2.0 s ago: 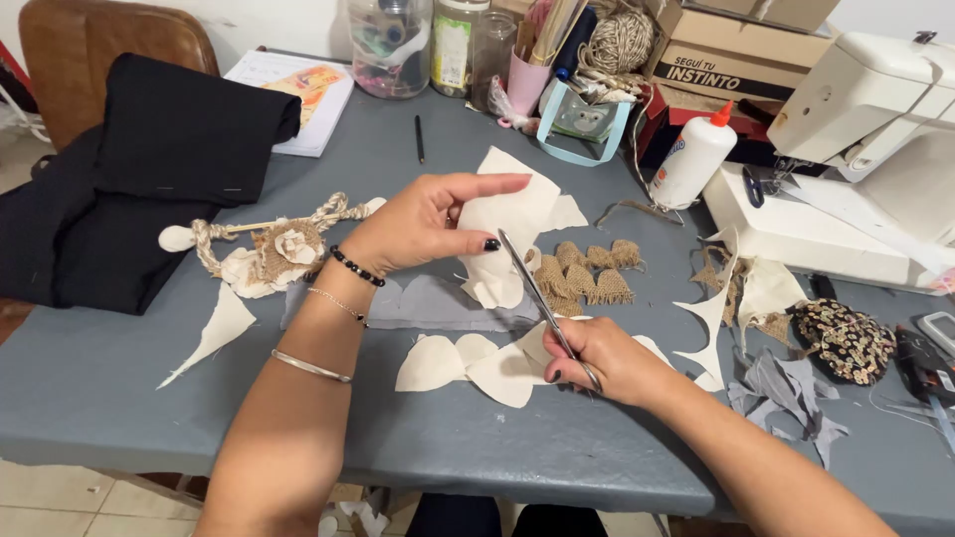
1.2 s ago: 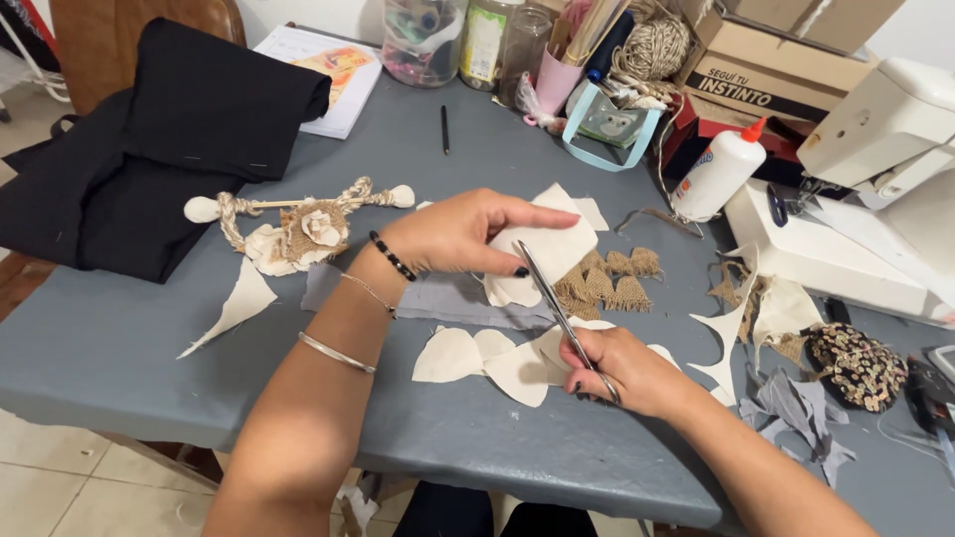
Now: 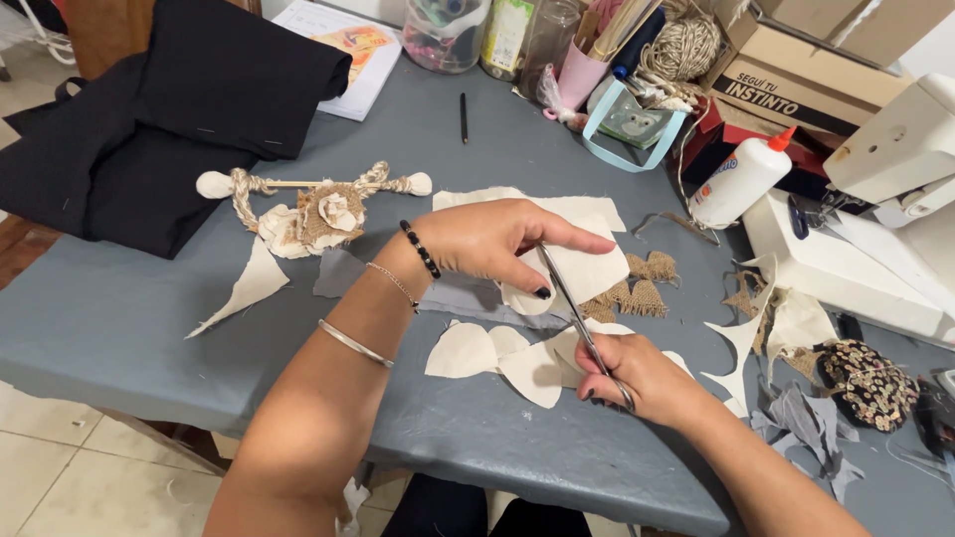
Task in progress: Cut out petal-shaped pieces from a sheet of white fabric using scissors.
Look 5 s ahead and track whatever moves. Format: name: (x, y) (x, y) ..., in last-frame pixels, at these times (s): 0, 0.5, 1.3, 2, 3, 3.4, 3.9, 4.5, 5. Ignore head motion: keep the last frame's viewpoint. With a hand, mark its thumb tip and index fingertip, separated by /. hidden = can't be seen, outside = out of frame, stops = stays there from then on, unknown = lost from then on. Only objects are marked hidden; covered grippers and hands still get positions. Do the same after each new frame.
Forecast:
silver metal scissors: (579, 324) (580, 325) (614, 301) (615, 297) (609, 305) (612, 298) stops
white fabric with petal-shaped scallops: (575, 268) (576, 270) (585, 219) (589, 234) (582, 221) (584, 214) (586, 217) (588, 217) (588, 209)
left hand: (544, 288)/(609, 244) (544, 290)/(608, 241) (560, 212)/(587, 180) (597, 234)/(592, 189) (584, 238)/(576, 195) stops
right hand: (575, 393)/(595, 376) (573, 394)/(595, 378) (602, 355)/(604, 362) (596, 342)/(597, 354) (585, 342)/(594, 350) (587, 343)/(594, 351) (588, 334)/(587, 350) stops

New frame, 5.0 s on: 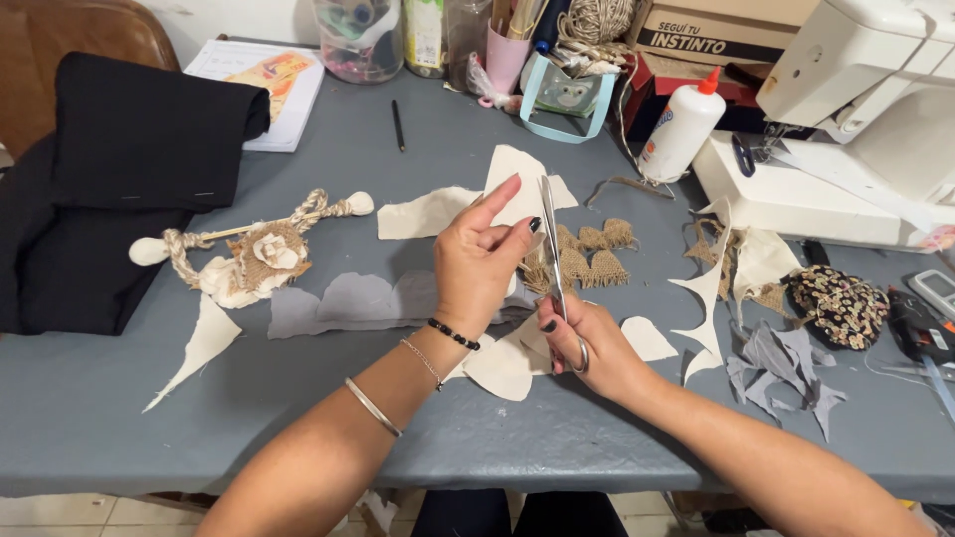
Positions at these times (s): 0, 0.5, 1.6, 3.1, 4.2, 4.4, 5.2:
white fabric with petal-shaped scallops: (516, 194) (518, 193) (514, 219) (503, 213) (511, 216) (511, 224) (512, 214)
left hand: (522, 226)/(507, 183) (517, 221)/(510, 176) (531, 222)/(526, 186) (520, 196)/(512, 190) (526, 224)/(532, 213) stops
right hand: (544, 314)/(547, 340) (546, 317)/(551, 335) (544, 326)/(556, 333) (544, 330)/(558, 341) stops

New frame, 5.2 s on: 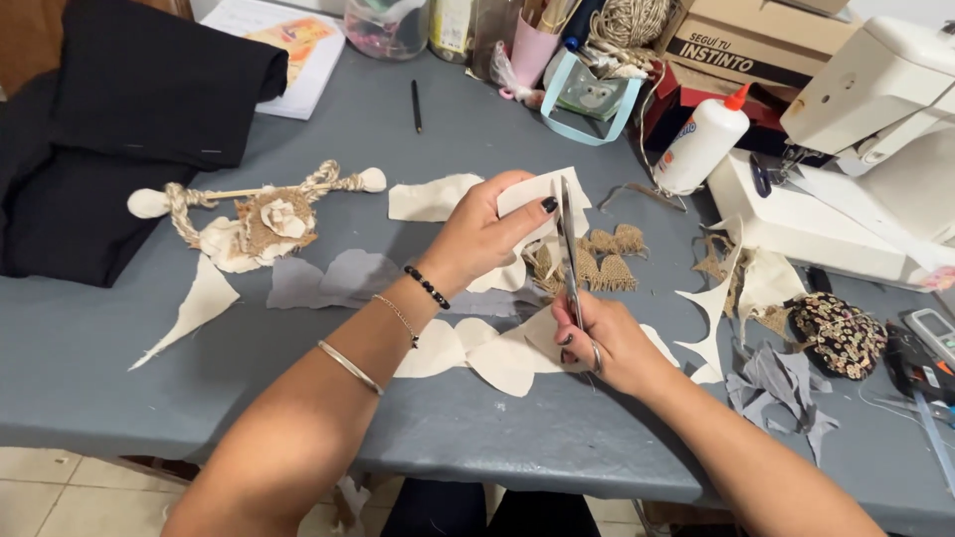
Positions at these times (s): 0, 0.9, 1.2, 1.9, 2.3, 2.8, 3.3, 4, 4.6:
silver metal scissors: (571, 272) (563, 271) (557, 273) (546, 261) (534, 262) (529, 266) (539, 264) stops
white fabric with petal-shaped scallops: (534, 206) (532, 211) (522, 222) (524, 236) (511, 244) (504, 245) (515, 249) stops
left hand: (550, 216)/(554, 210) (542, 199)/(552, 194) (543, 208)/(548, 198) (542, 215)/(548, 212) (538, 209)/(544, 207) (536, 201)/(540, 201) (546, 218)/(549, 221) stops

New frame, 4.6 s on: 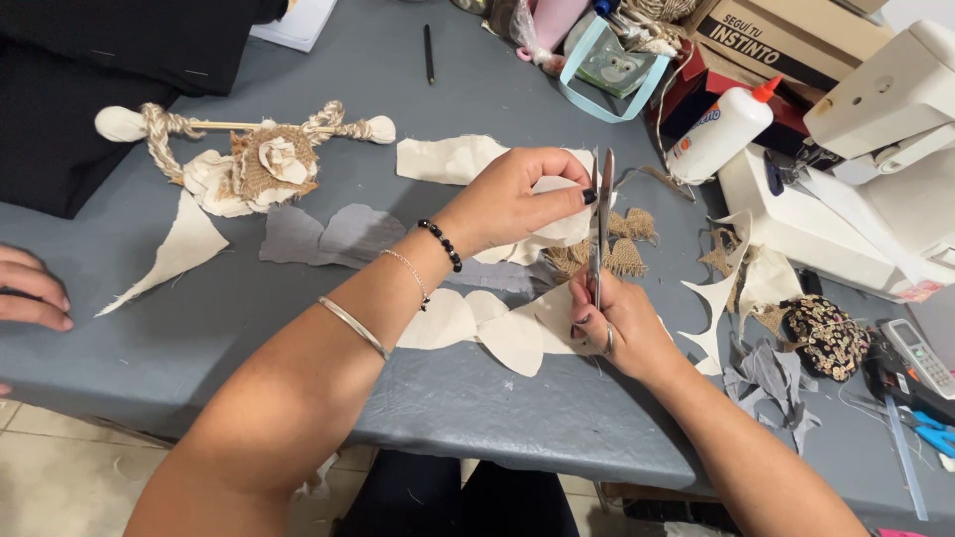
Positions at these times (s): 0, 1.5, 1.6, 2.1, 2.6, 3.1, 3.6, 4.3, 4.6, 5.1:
silver metal scissors: (598, 243) (633, 195) (623, 205) (612, 225) (619, 243) (641, 244) stops
white fabric with petal-shaped scallops: (558, 221) (504, 170) (495, 174) (423, 243) (390, 227) (441, 224) stops
thin curved white fabric offcut: hidden (561, 243) (561, 243) (561, 243) (561, 243) (561, 243) (561, 243) (561, 243) (569, 235) (530, 135)
left hand: (591, 192)/(587, 195) (504, 85)/(498, 71) (479, 92)/(470, 84) (342, 177)/(332, 149) (304, 199)/(320, 181) (599, 227)/(624, 217) (596, 267)/(619, 248) (593, 256)/(614, 253) (555, 247)/(587, 244) (528, 85)/(537, 99)
right hand: (570, 311)/(578, 306) (617, 261)/(634, 247) (626, 262)/(638, 236) (633, 261)/(638, 242) (643, 273)/(639, 259) (629, 246)/(631, 248) (601, 264)/(588, 281) (610, 275)/(591, 283) (577, 307)/(580, 283) (572, 302)/(575, 277)

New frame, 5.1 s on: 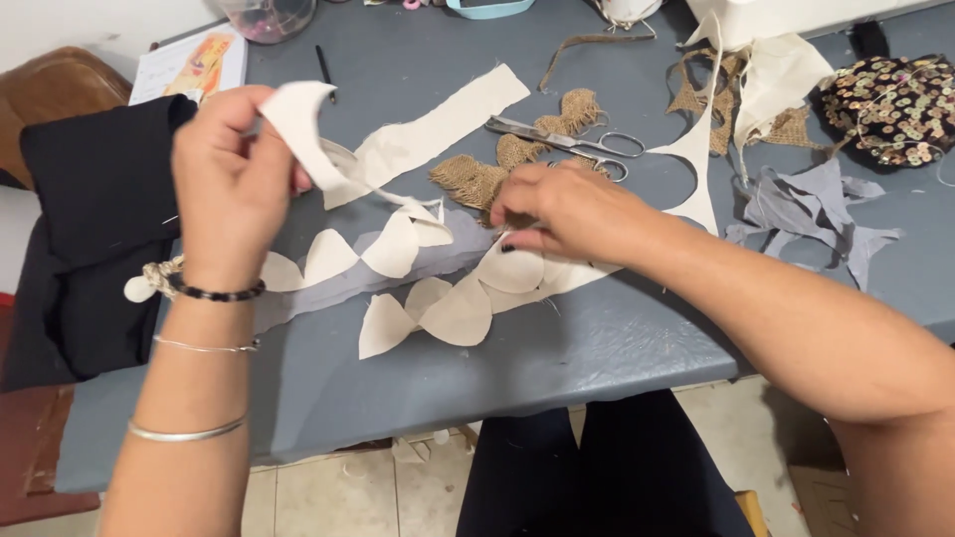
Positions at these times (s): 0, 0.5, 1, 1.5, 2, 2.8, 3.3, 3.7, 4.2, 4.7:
silver metal scissors: (571, 145) (571, 145) (571, 145) (571, 145) (571, 145) (558, 141) (613, 9) (589, 42) (614, 40) (620, 42)
long rectangular white fabric strip: (421, 136) (421, 136) (421, 136) (421, 136) (421, 136) (416, 133) (415, 60) (480, 117) (516, 158) (463, 158)
thin curved white fabric offcut: (321, 149) (455, 128) (523, 162) (655, 45) (672, 47) stops
left hand: (283, 113)/(303, 117) (462, 134)/(501, 123) (493, 147)/(492, 150) (459, 197)/(465, 178) (407, 219)/(408, 194) (384, 142)/(376, 135) (387, 25)/outside (432, 118)/(425, 66) (504, 161)/(534, 153) (490, 165)/(383, 73)
right hand: (503, 247)/(496, 222) (513, 201)/(478, 155) (514, 188)/(490, 124) (671, 11)/outside (524, 210)/(512, 175) (603, 174)/(597, 140) (592, 63)/(614, 37) (519, 140)/(533, 111) (544, 143)/(553, 114) (524, 148)/(552, 117)

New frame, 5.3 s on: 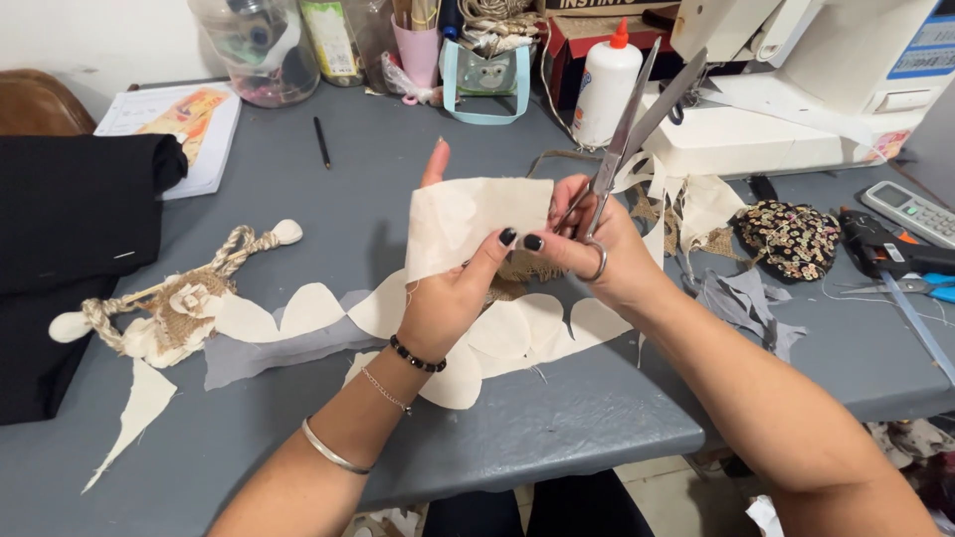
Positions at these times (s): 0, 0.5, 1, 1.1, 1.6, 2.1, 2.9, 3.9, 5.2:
silver metal scissors: (609, 172) (613, 161) (603, 176) (613, 169) (590, 171) (590, 173) (516, 255) (516, 250) (510, 248)
long rectangular white fabric strip: (477, 224) (458, 211) (472, 218) (477, 222) (474, 222) (472, 221) (410, 190) (406, 193) (388, 187)
left hand: (502, 231)/(437, 151) (484, 215)/(412, 137) (508, 229)/(442, 149) (507, 231)/(446, 151) (498, 226)/(443, 153) (498, 225)/(441, 151) (468, 199)/(374, 127) (466, 196)/(387, 142) (448, 188)/(375, 134)
right hand: (526, 242)/(551, 215) (532, 230)/(548, 202) (521, 247)/(541, 215) (517, 247)/(540, 206) (523, 240)/(541, 222) (520, 245)/(539, 223) (493, 310)/(496, 285) (489, 312)/(507, 291) (488, 317)/(511, 298)

